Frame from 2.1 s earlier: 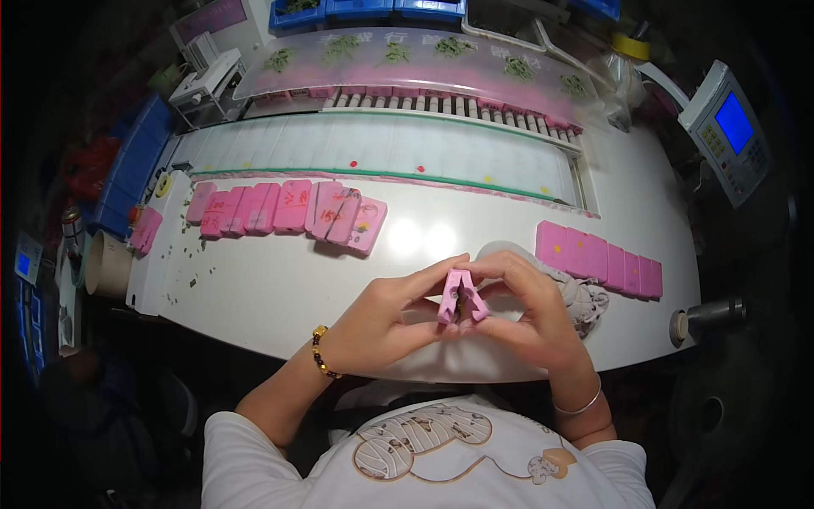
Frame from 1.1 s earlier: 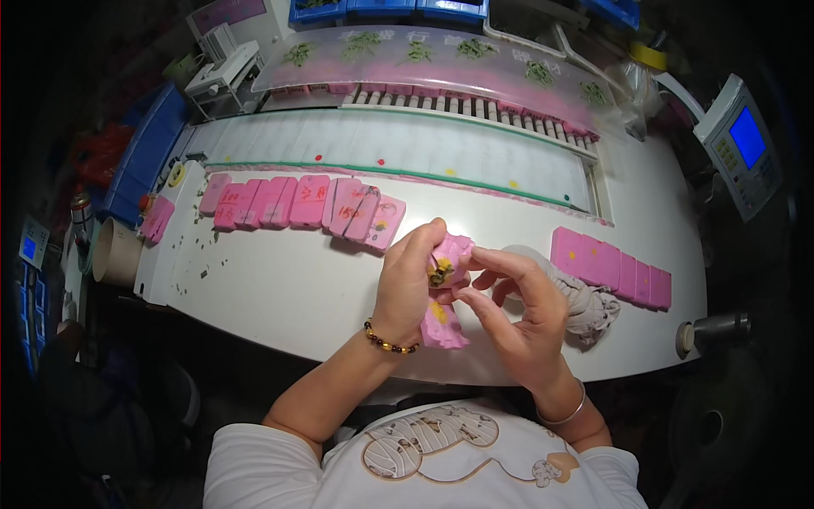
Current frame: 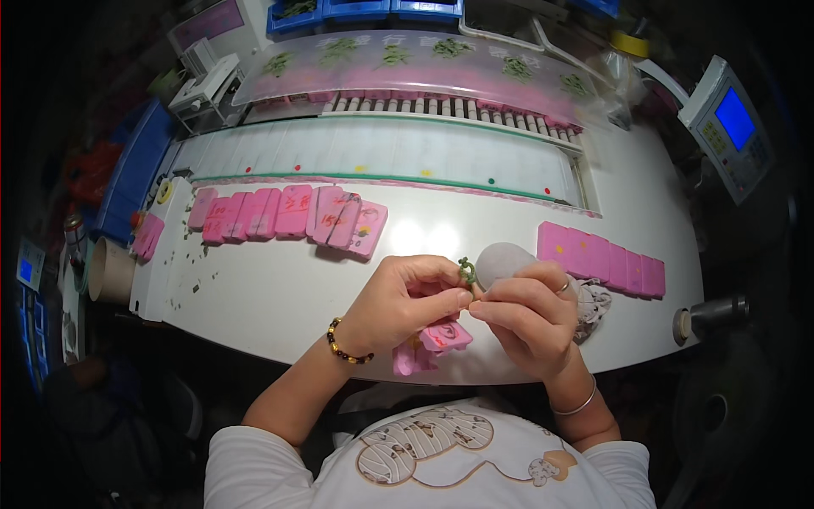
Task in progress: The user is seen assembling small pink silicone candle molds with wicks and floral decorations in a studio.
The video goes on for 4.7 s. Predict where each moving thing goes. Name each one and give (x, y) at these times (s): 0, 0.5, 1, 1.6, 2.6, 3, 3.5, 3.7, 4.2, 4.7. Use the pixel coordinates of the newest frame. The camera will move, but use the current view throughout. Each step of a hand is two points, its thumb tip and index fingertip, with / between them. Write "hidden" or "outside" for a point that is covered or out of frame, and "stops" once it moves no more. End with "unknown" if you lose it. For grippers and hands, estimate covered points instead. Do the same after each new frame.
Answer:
pink silicone mold: (429, 344) (452, 336) (390, 275) (475, 91) (507, 229) (427, 182) (457, 209) (447, 216) (458, 216) (503, 263)
gray cloth powder pouch: (528, 272) (528, 272) (528, 272) (536, 286) (532, 299) (537, 287) (544, 288) stops
small green wax piece: (467, 271) (465, 288) (433, 216) (453, 45) hidden hidden hidden hidden hidden hidden
left hand: (465, 296)/(470, 294) (451, 297)/(454, 289) (416, 240)/(411, 242) (463, 48)/(466, 72) (430, 177)/(444, 174) (374, 144)/(398, 163) (395, 161)/(417, 182) (389, 171)/(410, 186) (400, 171)/(433, 189) (465, 267)/(464, 226)
right hand: (484, 311)/(482, 305) (470, 303)/(477, 295) (478, 276)/(482, 265) (509, 305)/(512, 247) (469, 305)/(444, 259) (500, 287)/(476, 237) (690, 174)/(706, 156) (711, 175)/(723, 164) (721, 186)/(725, 164) (480, 281)/(491, 242)

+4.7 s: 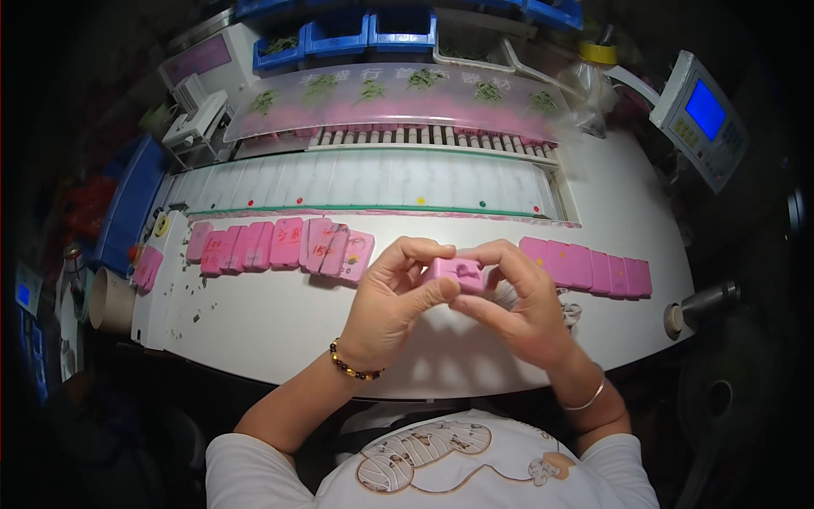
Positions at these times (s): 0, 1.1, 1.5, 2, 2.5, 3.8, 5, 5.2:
pink silicone mold: (455, 275) (259, 159) (223, 180) (223, 180) (223, 180) (223, 180) hidden hidden
pink silicone mold marked 300: (357, 256) (351, 254) (396, 250) (421, 298) (416, 310) (418, 319) (421, 340) (417, 281)
small green wax piece: hidden hidden hidden hidden hidden (411, 301) (436, 296) (443, 303)
left hand: (445, 285)/(442, 248) (271, 165)/(259, 167) (355, 215)/(362, 209) (414, 299)/(439, 266) (421, 347)/(442, 267) (404, 254)/(421, 270) (439, 323)/(440, 315) (438, 317)/(439, 308)
right hand: (461, 297)/(469, 260) (355, 293)/(357, 219) (412, 279)/(413, 204) (427, 343)/(448, 247) (435, 333)/(438, 276) (424, 309)/(437, 243) (458, 322)/(455, 317) (459, 314)/(458, 309)

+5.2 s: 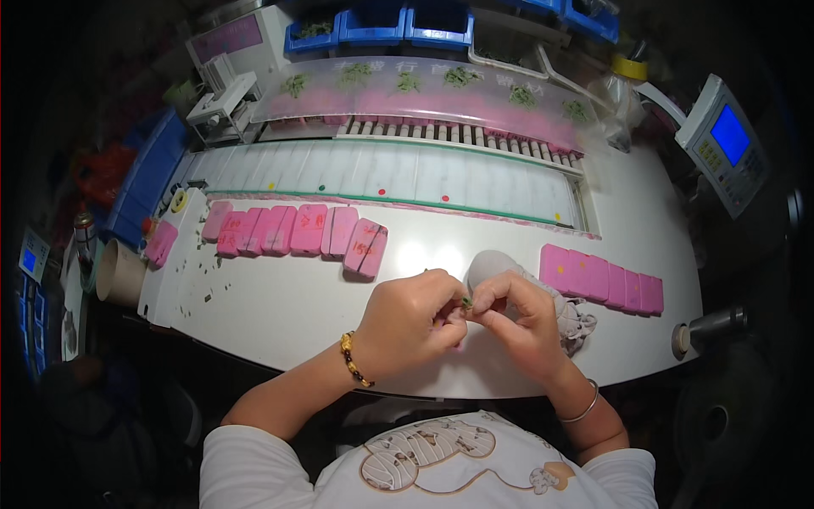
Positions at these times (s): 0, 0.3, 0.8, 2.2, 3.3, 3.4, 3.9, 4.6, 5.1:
pink silicone mold marked 300: (444, 252) (444, 159) (441, 79) (432, 271) (472, 302) (468, 281) (332, 147) (231, 164) (231, 164)
pink silicone mold marked 150: (365, 248) (365, 248) (365, 248) (365, 248) (365, 248) (365, 248) (365, 248) (465, 295) (483, 296)
gray cloth powder pouch: (529, 293) (529, 293) (537, 297) (504, 312) (529, 290) stops
small green wax piece: (466, 303) (461, 281) hidden hidden hidden hidden hidden hidden hidden
black rubber band: (369, 249) (369, 249) (369, 249) (369, 249) (369, 249) (369, 249) (369, 249) (468, 297) (486, 299)
left hand: (459, 317)/(461, 307) (451, 285)/(452, 280) (463, 68)/(454, 83) (441, 206)/(441, 198) (445, 329)/(458, 284) (445, 307)/(450, 269) (344, 158)/(321, 155) (456, 309)/(454, 267) (469, 329)/(462, 320)
right hand: (480, 315)/(480, 310) (473, 314)/(475, 301) (479, 299)/(480, 281) (505, 322)/(470, 276) (494, 301)/(490, 264) (491, 293)/(490, 251) (460, 325)/(466, 273) (477, 306)/(468, 258) (484, 308)/(467, 265)

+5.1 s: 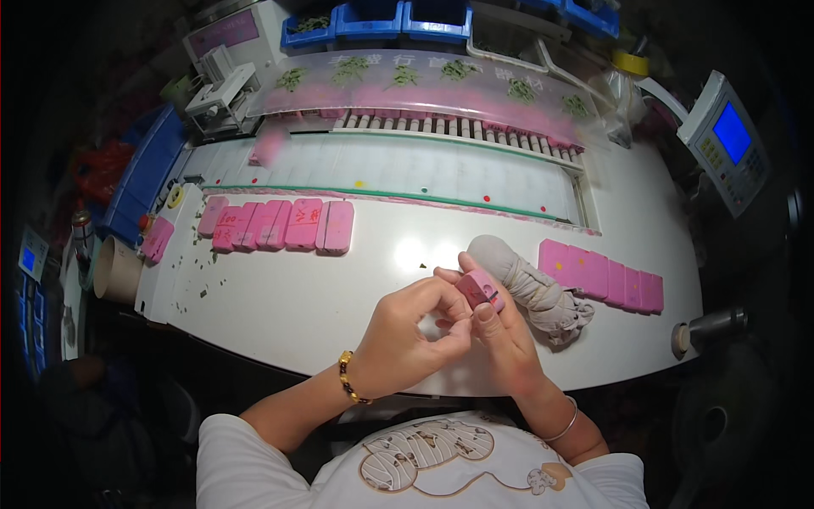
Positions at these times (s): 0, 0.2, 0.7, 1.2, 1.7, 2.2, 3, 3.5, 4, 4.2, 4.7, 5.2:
pink silicone mold marked 150: (480, 291) (475, 297) (474, 304) (450, 308) (448, 317) (435, 312) (422, 295) (424, 312) (399, 279) (407, 284) (456, 300) (430, 292)
green wax sprig with stem: hidden hidden hidden hidden hidden hidden (421, 269) (432, 291) (446, 290) hidden hidden hidden
tiny green wax fragment: hidden hidden hidden hidden hidden hidden (428, 314) (427, 322) (408, 293) (411, 288) hidden hidden
black rubber band: (483, 294) (478, 301) (404, 270) (420, 294) hidden hidden hidden hidden hidden (372, 242) (443, 273) hidden
left hand: (466, 325)/(459, 316) (470, 319)/(465, 329) (429, 294)/(428, 273) (435, 328)/(425, 309) (450, 345)/(423, 317) (430, 305)/(425, 295) (399, 227)/(440, 248) (431, 237)/(445, 274) (357, 216)/(402, 236) (375, 276)/(400, 242) (483, 295)/(466, 270) (415, 227)/(441, 253)
right hand: (481, 303)/(464, 259) (481, 306)/(455, 275) (501, 299)/(465, 271) (479, 313)/(476, 299) (464, 310)/(450, 330) (453, 333)/(436, 337) (440, 342)/(422, 354) (448, 289)/(457, 271) (457, 297)/(464, 280) (436, 315)/(431, 302) (481, 291)/(467, 270) (441, 308)/(449, 267)

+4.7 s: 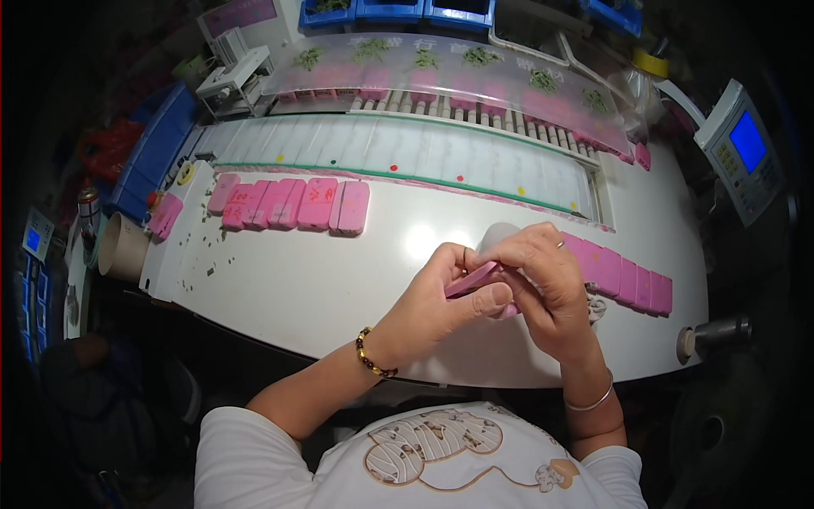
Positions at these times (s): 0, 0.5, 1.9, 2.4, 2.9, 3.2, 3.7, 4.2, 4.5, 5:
pink silicone mold marked 150: (480, 285) (451, 281) (425, 271) (429, 267) (440, 248) (527, 278) (497, 283) (497, 283) (512, 255) (485, 297)
gray cloth powder pouch: (534, 267) (534, 267) (541, 253) (498, 310) (551, 281) (560, 282) stops
black rubber band: (463, 257) hidden hidden hidden hidden (456, 232) (450, 239) (461, 248) (444, 217) (471, 273)
left hand: (500, 284)/(481, 257) (432, 210)/(457, 238) (409, 196)/(455, 206) (415, 197)/(462, 201) (403, 177)/(442, 208) (484, 262)/(464, 244) (479, 281)/(466, 260) (487, 291)/(470, 265) (450, 247)/(463, 211) (463, 309)/(488, 269)
right hand: (497, 280)/(485, 257) (456, 295)/(467, 252) (516, 284)/(482, 233) (484, 328)/(439, 291) (515, 270)/(515, 220) (482, 280)/(491, 255) (480, 294)/(486, 269) (500, 296)/(495, 267) (501, 270)/(508, 248) (492, 297)/(491, 277)

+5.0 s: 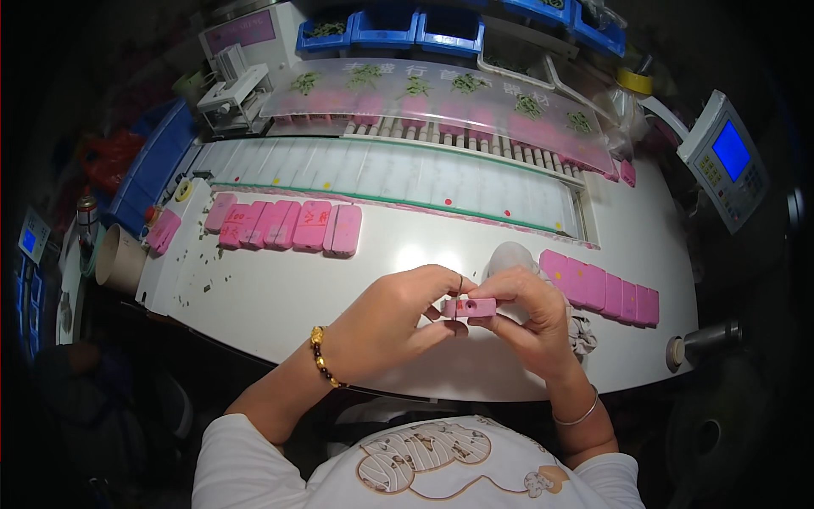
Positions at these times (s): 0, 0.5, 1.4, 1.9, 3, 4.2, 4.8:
pink silicone mold marked 150: (468, 308) (473, 308) (450, 257) (285, 147) (258, 149) (258, 149) hidden
pink silicone mold: (342, 230) (342, 230) (342, 230) (342, 230) (477, 297) (477, 316) (475, 307)
black rubber band: (336, 229) (336, 229) (336, 229) (336, 229) (475, 284) (476, 302) (426, 280)
left hand: (452, 326)/(475, 287) (453, 324)/(461, 299) (442, 305)/(444, 269) (294, 161)/(279, 154) (450, 296)/(454, 285) (475, 319)/(470, 323) (407, 278)/(453, 253)
right hand: (480, 314)/(478, 295) (481, 318)/(483, 300) (471, 296)/(476, 240) (458, 326)/(462, 273) (456, 327)/(476, 260) (457, 353)/(460, 292) (471, 335)/(471, 276)

